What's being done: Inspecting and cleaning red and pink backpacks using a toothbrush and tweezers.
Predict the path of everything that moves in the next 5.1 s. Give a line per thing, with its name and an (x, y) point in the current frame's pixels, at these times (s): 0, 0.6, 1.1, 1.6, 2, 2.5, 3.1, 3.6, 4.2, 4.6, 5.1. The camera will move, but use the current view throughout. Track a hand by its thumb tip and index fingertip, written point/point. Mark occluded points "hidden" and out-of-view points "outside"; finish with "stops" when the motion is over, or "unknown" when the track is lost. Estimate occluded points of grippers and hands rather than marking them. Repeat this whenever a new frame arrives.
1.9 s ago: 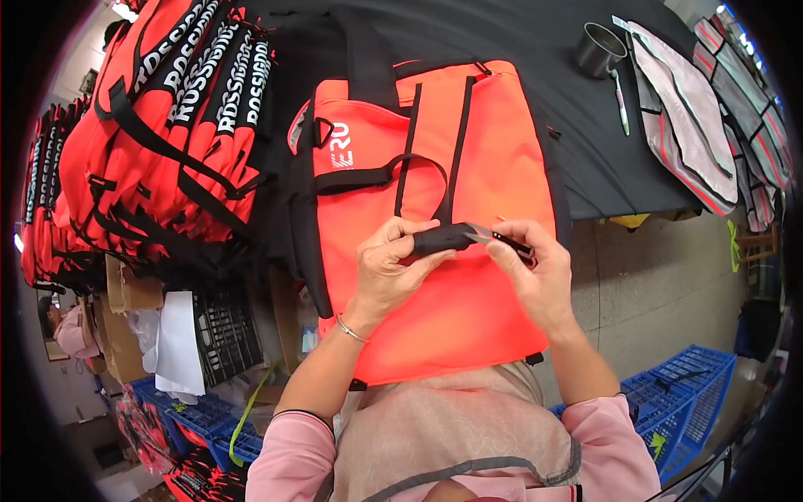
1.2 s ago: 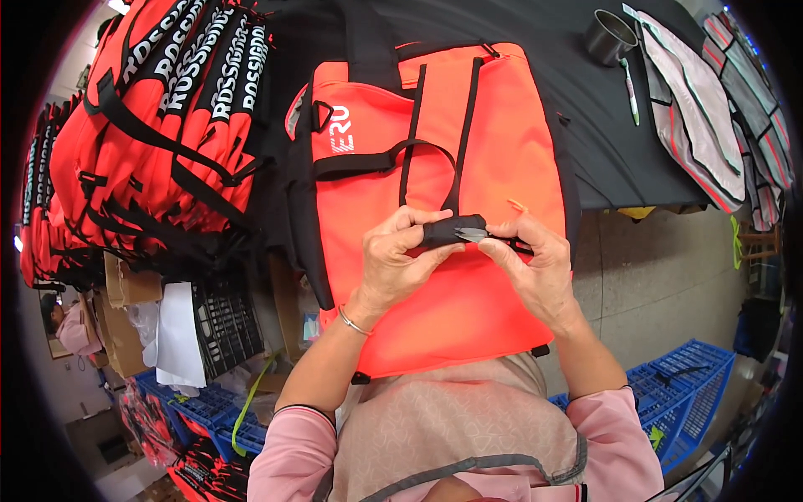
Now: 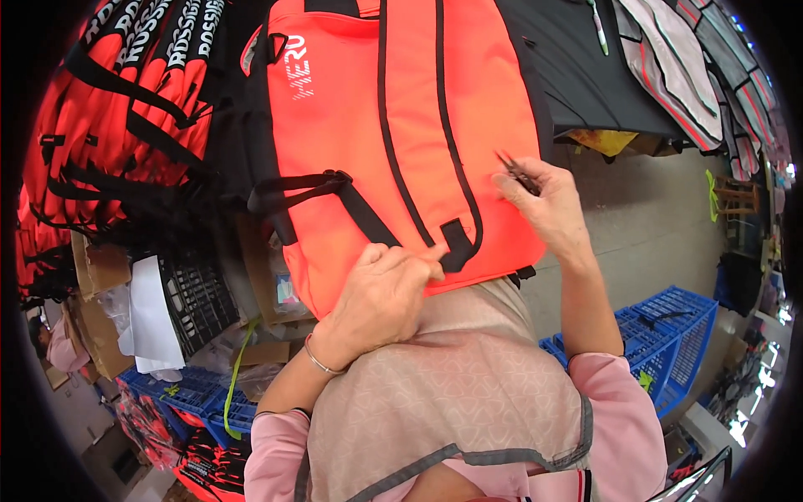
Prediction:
black thread snips: (519, 174) (462, 177) (458, 115) (497, 211) (489, 214) (486, 215) (474, 221) (495, 217) (492, 217) (494, 204) (488, 193)
left hand: (411, 282)/(428, 274) (444, 271)/(419, 230) (416, 215)/(407, 228) (409, 216)/(403, 228) (409, 217)/(400, 230) (409, 218)/(403, 229) (423, 224)/(429, 219) (415, 218)/(422, 219) (415, 219)/(415, 226) (433, 220)/(427, 214) (435, 216)/(437, 193)
right hand: (496, 180)/(497, 177) (428, 192)/(436, 189) (435, 127)/(456, 136) (489, 225)/(503, 198) (483, 224)/(495, 201) (480, 226)/(490, 203) (462, 234)/(464, 215) (487, 228)/(501, 208) (485, 229)/(498, 209) (476, 209)/(481, 199) (483, 203)/(498, 186)

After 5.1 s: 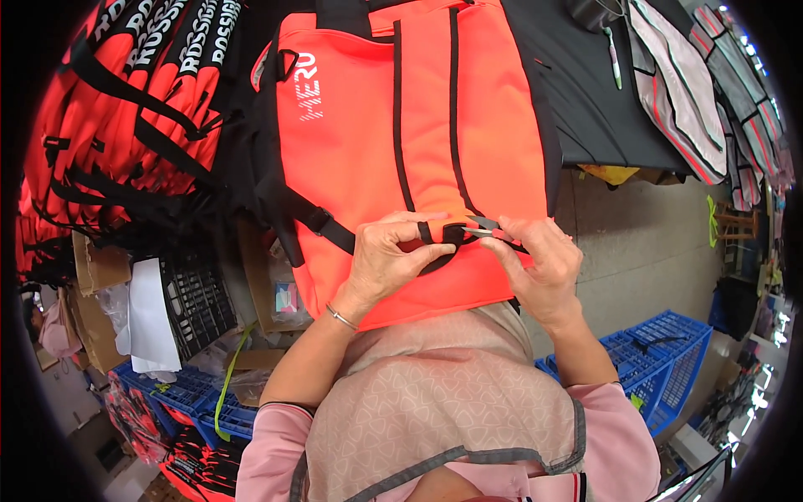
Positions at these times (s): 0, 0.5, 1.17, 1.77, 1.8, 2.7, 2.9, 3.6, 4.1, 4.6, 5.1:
black thread snips: (496, 231) (490, 213) (489, 212) (484, 205) (485, 205) stops
left hand: (442, 247)/(445, 225) (455, 240)/(424, 245) (452, 239)/(426, 243) (449, 232)/(433, 234) (450, 231)/(433, 233) (451, 233)/(420, 245) (451, 234)/(424, 243) (452, 237)/(433, 236) (452, 238)/(443, 225) stops
right hand: (490, 240)/(506, 225) (486, 219)/(501, 207) (486, 218)/(498, 200) (476, 214)/(493, 203) stops

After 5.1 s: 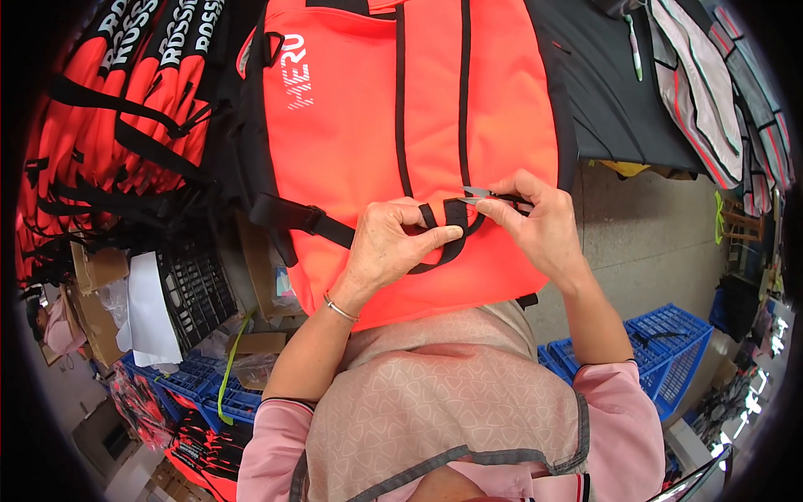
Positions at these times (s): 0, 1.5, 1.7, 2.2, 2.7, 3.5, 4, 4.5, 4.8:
black thread snips: (497, 198) (508, 188) (480, 236) (482, 226) (502, 207) (523, 206) (502, 201) (497, 204) (521, 210)
left hand: (454, 232)/(445, 220) (450, 228)/(429, 233) (451, 227)/(444, 222) (447, 229)/(431, 232) (448, 232)/(425, 237) (441, 234)/(438, 222) (445, 211)/(448, 209) (444, 214)/(439, 219) (442, 213)/(445, 209)
right hand: (481, 203)/(499, 197) (488, 196)/(502, 182) (478, 223)/(475, 201) (475, 218)/(480, 210) (481, 208)/(480, 189) (513, 206)/(508, 192) (494, 216)/(511, 191) (490, 214)/(503, 201) (500, 202)/(500, 196)

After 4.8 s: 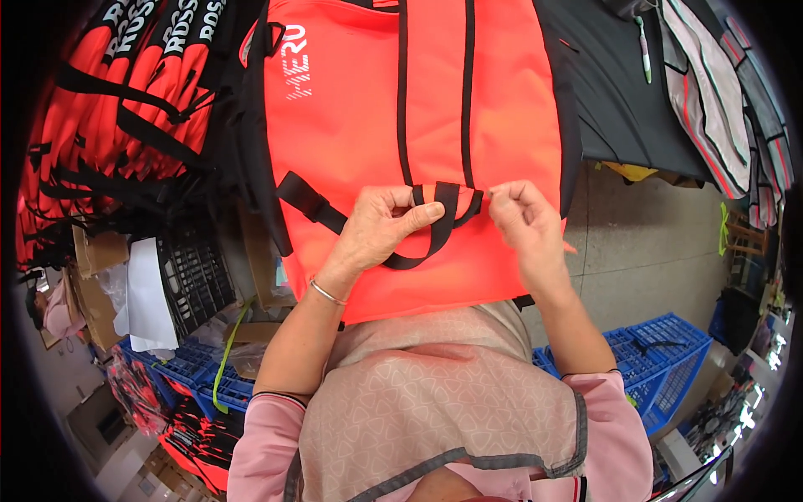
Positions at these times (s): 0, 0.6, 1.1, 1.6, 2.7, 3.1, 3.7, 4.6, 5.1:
black thread snips: (521, 208) (475, 201) (514, 209) (479, 210) (488, 266) (518, 243) (519, 170) (532, 149) (464, 0)
left hand: (440, 208)/(444, 204) (445, 221)/(445, 211) (444, 219)/(447, 206) (445, 214)/(447, 210) (433, 237)/(475, 222) (408, 219)/(448, 205) (457, 185)/(443, 171) (454, 236)/(461, 220) (435, 271)/(486, 250)
right hand: (500, 199)/(500, 193) (480, 200)/(481, 192) (493, 208)/(502, 200) (474, 212)/(469, 191) (464, 266)/(496, 252) (529, 238)/(537, 223) (482, 189)/(505, 153) (502, 152)/(489, 161) outside/(445, 2)

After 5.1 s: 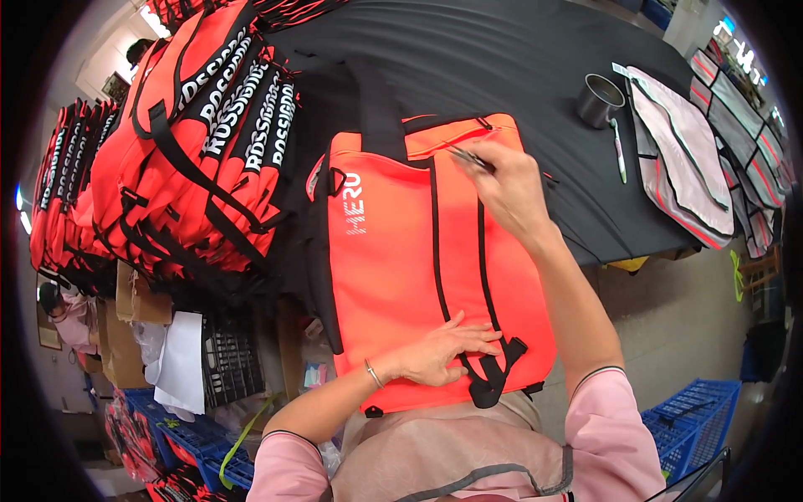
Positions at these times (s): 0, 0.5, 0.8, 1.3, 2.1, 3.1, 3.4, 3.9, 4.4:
red HERO backpack: (433, 261) (438, 263) (438, 264) (441, 260) (418, 270) (408, 293) (409, 288) (412, 275) (421, 272)
black thread snips: (474, 159) (464, 184) (473, 172) (401, 115) (443, 127) (546, 216) (523, 233) (470, 277) (481, 299)
left hand: (457, 370)/(498, 352) (394, 172)/(391, 148) (379, 198)/(380, 184) (376, 204)/(379, 197) (328, 56)/(334, 80) (473, 281)/(460, 252) (467, 310)/(457, 286) (472, 342)/(449, 328) (437, 328)/(431, 311)
right hand: (459, 158)/(461, 160) (472, 181)/(462, 169) (471, 174)/(461, 164) (395, 123)/(404, 120) (417, 134)/(432, 139) (512, 212)/(512, 208) (493, 240)/(499, 242) (460, 287)/(456, 286) (479, 295)/(472, 280)

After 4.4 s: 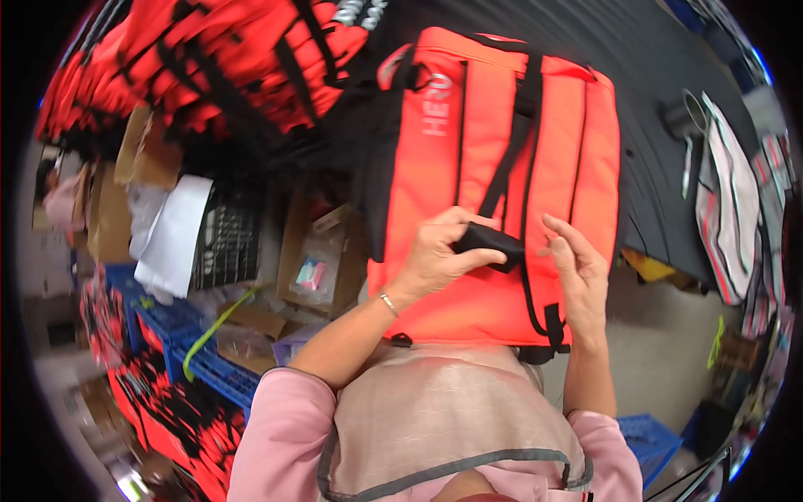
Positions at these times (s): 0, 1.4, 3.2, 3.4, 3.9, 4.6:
red HERO backpack: (499, 195) (505, 200) (500, 206) (502, 209) stops
black thread snips: (552, 243) (521, 266) (554, 313) (524, 297) (516, 249) (512, 311)
left hand: (497, 259)/(495, 238) (494, 263)/(496, 246) (471, 305)/(474, 278) (475, 320)/(476, 286) (481, 318)/(484, 304) (460, 298)/(461, 294)
right hand: (555, 239)/(547, 222) (517, 268)/(523, 262) (518, 337)/(522, 335) (503, 295)/(515, 289) (497, 253)/(504, 263) (506, 323)/(525, 300)

